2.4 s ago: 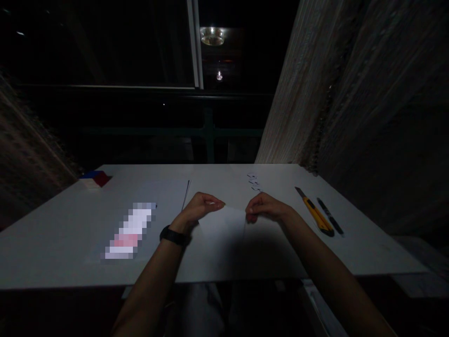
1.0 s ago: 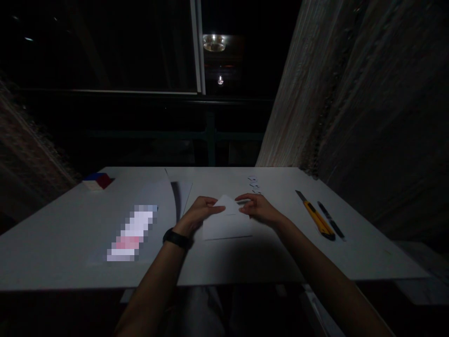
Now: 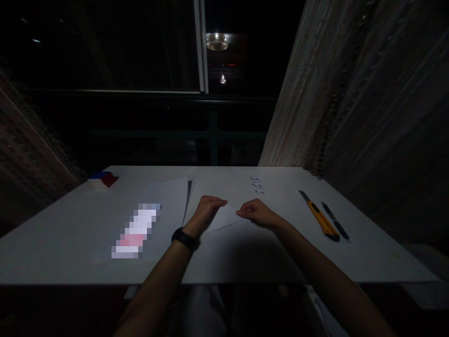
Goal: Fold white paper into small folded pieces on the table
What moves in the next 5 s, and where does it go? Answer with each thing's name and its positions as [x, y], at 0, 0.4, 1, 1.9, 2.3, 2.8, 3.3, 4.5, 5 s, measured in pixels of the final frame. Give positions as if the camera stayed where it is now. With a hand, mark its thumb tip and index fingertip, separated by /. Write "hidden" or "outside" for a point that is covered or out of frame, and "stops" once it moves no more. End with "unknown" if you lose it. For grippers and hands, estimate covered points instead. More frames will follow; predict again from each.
folded white paper: [224, 217] [225, 216] [235, 218] [235, 231] [236, 232] [235, 233] [232, 225] [225, 216] [225, 213]
right hand: [236, 214]/[242, 218] [237, 215]/[242, 218] [242, 201]/[244, 206] [239, 214]/[237, 209] [243, 218]/[241, 216] [240, 219]/[239, 219] [254, 212]/[251, 215] [240, 213]/[238, 215] [239, 206]/[235, 209]

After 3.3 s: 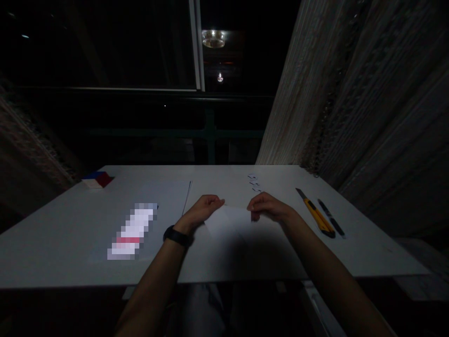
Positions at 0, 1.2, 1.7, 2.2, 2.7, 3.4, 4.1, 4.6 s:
folded white paper: [230, 224] [223, 214] [223, 211] [221, 217] [226, 215] [231, 210] [228, 214] [227, 204]
left hand: [225, 201]/[218, 210] [226, 202]/[223, 208] [223, 197]/[219, 206] [217, 194]/[215, 200] [220, 194]/[220, 191] [225, 196]/[226, 193] [230, 202]/[228, 193] [222, 194]/[224, 190]
right hand: [251, 210]/[249, 213] [237, 212]/[236, 213] [236, 204]/[233, 208] [244, 208]/[243, 211] [237, 211]/[233, 191] [240, 201]/[237, 194] [231, 212]/[228, 199] [237, 209]/[236, 196]

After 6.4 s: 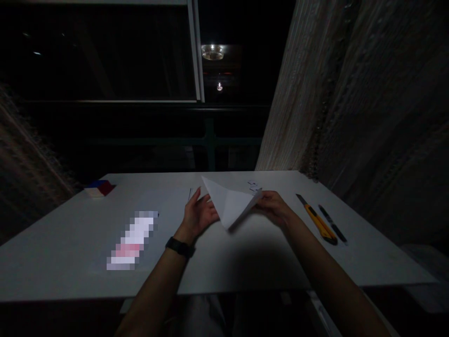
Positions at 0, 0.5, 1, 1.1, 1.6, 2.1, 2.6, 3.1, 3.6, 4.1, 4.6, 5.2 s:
folded white paper: [231, 203] [242, 236] [227, 206] [230, 208] [235, 210] [239, 215] [238, 215] [236, 212] [236, 214] [236, 217] [238, 213] [224, 214]
left hand: [205, 192]/[220, 195] [240, 229]/[231, 233] [219, 198]/[217, 205] [222, 199]/[220, 203] [224, 204]/[218, 208] [227, 212]/[225, 214] [231, 213]/[226, 217] [226, 212]/[224, 212] [225, 212]/[223, 211] [227, 214]/[227, 213] [220, 205]/[222, 200] [221, 199]/[221, 203]
right hand: [256, 203]/[254, 201] [243, 224]/[238, 214] [238, 204]/[238, 199] [237, 208]/[237, 201] [242, 210]/[239, 203] [247, 213]/[242, 205] [242, 214]/[241, 203] [247, 211]/[244, 205] [247, 212]/[244, 206] [245, 215]/[239, 208] [248, 209]/[242, 202] [244, 221]/[233, 198]

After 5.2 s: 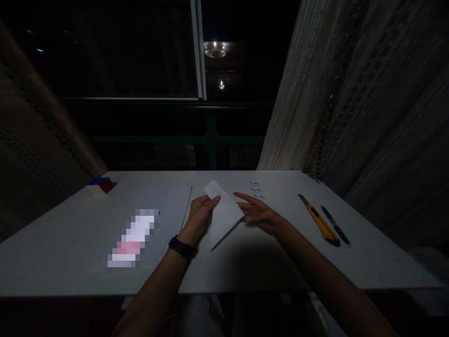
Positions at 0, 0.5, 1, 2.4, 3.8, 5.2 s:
folded white paper: [224, 213] [239, 212] [232, 218] [228, 208] [228, 210] [233, 225]
left hand: [222, 199]/[222, 202] [230, 212]/[238, 208] [228, 214]/[234, 210] [229, 206]/[234, 202] [227, 210]/[236, 206] [227, 203]/[229, 222]
right hand: [245, 221]/[234, 198] [250, 210]/[240, 203] [239, 207]/[235, 206] [232, 205]/[231, 204] [237, 208]/[239, 206] [238, 204]/[240, 211]

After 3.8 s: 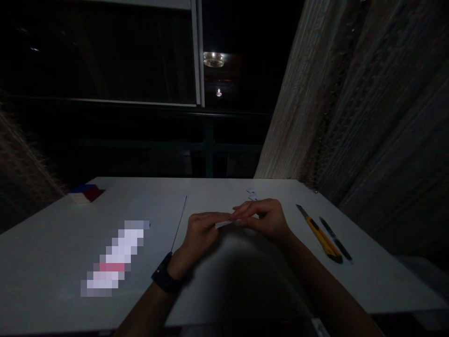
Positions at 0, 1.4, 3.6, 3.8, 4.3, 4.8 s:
folded white paper: [226, 226] [231, 240] [225, 248] [225, 250] [223, 243] [220, 240]
left hand: [225, 224]/[234, 220] [225, 216]/[227, 237] [227, 226]/[223, 232] [228, 225]/[224, 232] [216, 208]/[222, 227] [219, 212]/[219, 226]
right hand: [237, 223]/[238, 221] [236, 217]/[238, 224] [228, 236]/[226, 238] [228, 235]/[230, 238] [230, 225]/[233, 232] [231, 225]/[231, 230]

